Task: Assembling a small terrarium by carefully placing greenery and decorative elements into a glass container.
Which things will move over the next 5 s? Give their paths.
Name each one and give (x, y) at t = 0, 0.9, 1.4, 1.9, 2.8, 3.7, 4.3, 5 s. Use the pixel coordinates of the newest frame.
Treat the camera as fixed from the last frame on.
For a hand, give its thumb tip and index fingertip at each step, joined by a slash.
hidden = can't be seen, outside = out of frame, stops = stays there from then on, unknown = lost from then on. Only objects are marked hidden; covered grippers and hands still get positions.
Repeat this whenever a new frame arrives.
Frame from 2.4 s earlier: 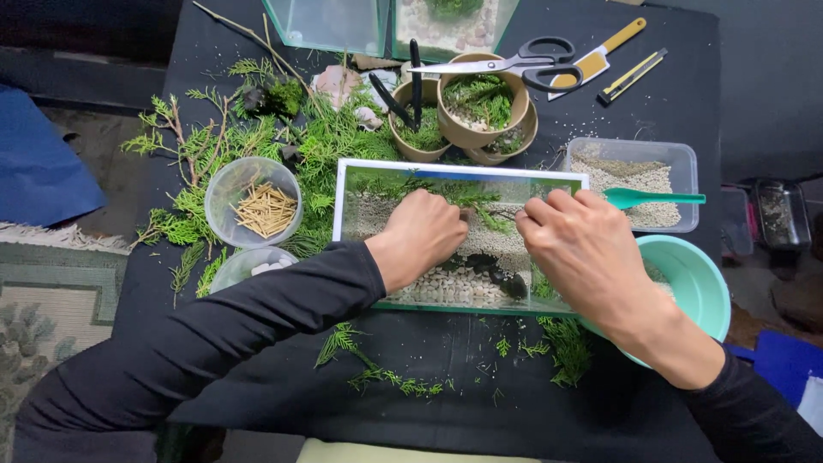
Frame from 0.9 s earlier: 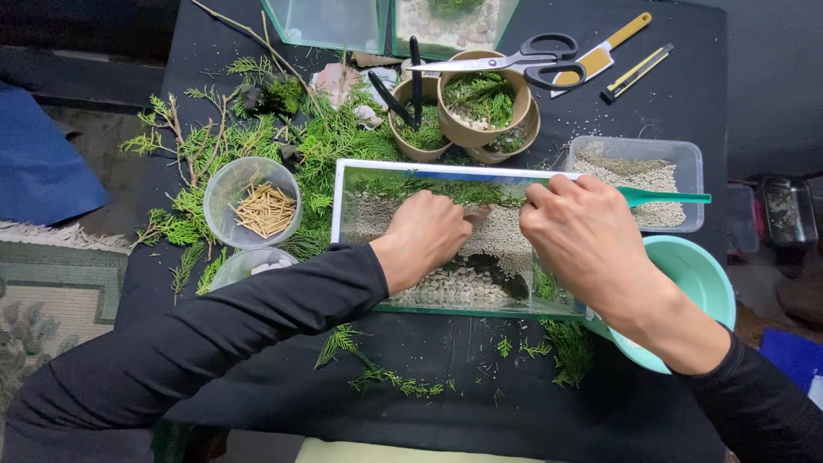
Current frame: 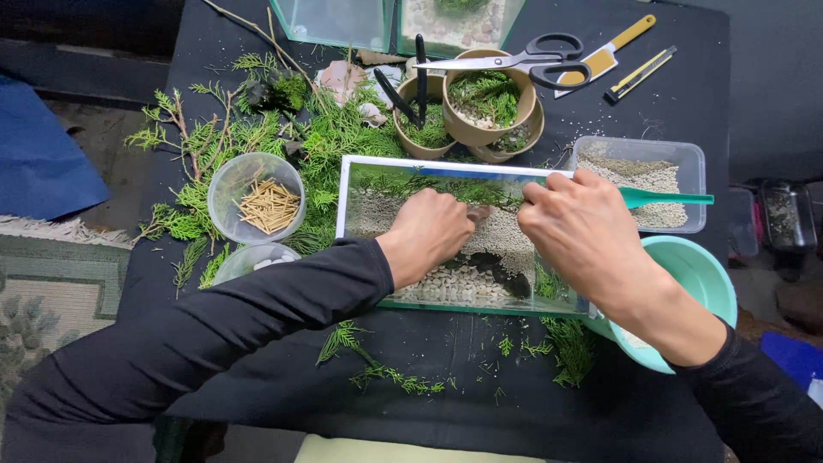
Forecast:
right hand: (545, 215)/(541, 226) (540, 217)/(539, 225) (542, 214)/(538, 228) (539, 214)/(540, 227) (566, 213)/(557, 226) (557, 200)/(555, 215) (545, 208)/(550, 221) (548, 208)/(550, 219)

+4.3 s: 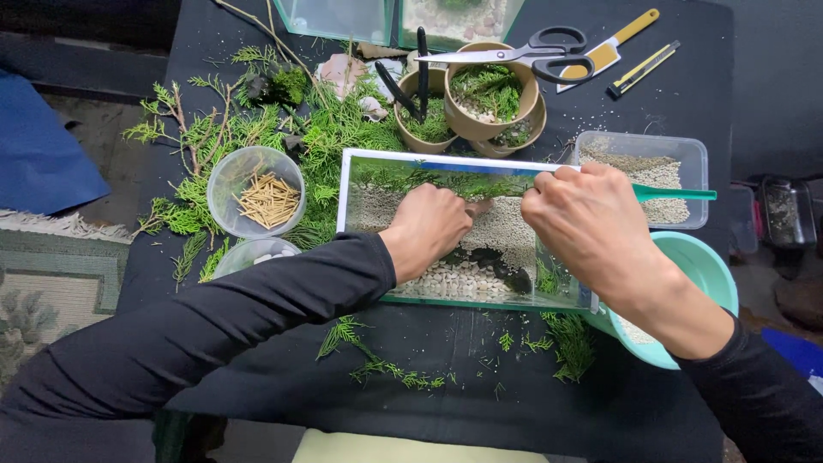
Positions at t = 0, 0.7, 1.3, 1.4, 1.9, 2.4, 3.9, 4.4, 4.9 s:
metal tweezers: hidden hidden hidden hidden hidden hidden (511, 213) (536, 212) (571, 212)
left hand: (448, 225)/(432, 227) (448, 229)/(428, 225) (447, 225)/(429, 223) (452, 226)/(434, 225) (454, 220)/(439, 224) (454, 217)/(444, 225) (449, 221)/(445, 225) (453, 223)/(445, 228) (450, 200)/(465, 184)
right hand: (548, 205)/(553, 218) (550, 204)/(552, 215) (553, 211)/(553, 218) (552, 209)/(552, 217) (563, 212)/(558, 224) (541, 230)/(530, 244) (548, 216)/(542, 233) (562, 216)/(554, 235) (600, 228)/(592, 217)

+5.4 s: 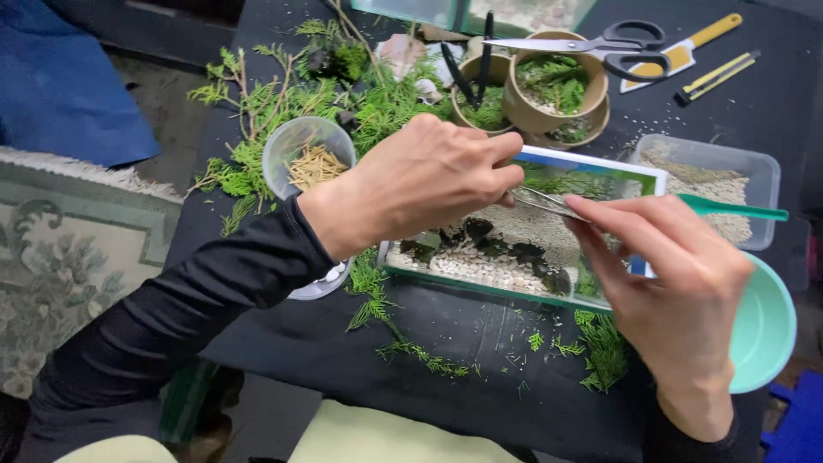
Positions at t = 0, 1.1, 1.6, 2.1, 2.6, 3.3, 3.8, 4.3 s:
metal tweezers: (549, 203) (558, 217) (555, 218) (564, 214) (638, 179) (557, 186) (601, 82) (568, 83)
left hand: (503, 170)/(475, 176) (276, 248)/(242, 254) (252, 234)/(246, 232) (222, 154)/(218, 154) (468, 151)/(473, 145) (487, 184)/(498, 179) (499, 187)/(498, 142) (495, 186)/(495, 143)
right hand: (572, 216)/(567, 197) (540, 225)/(547, 199) (537, 226)/(543, 199) (543, 219)/(547, 199) (634, 186)/(635, 170) (555, 208)/(556, 184) (596, 90)/(605, 74) (565, 92)/(569, 83)

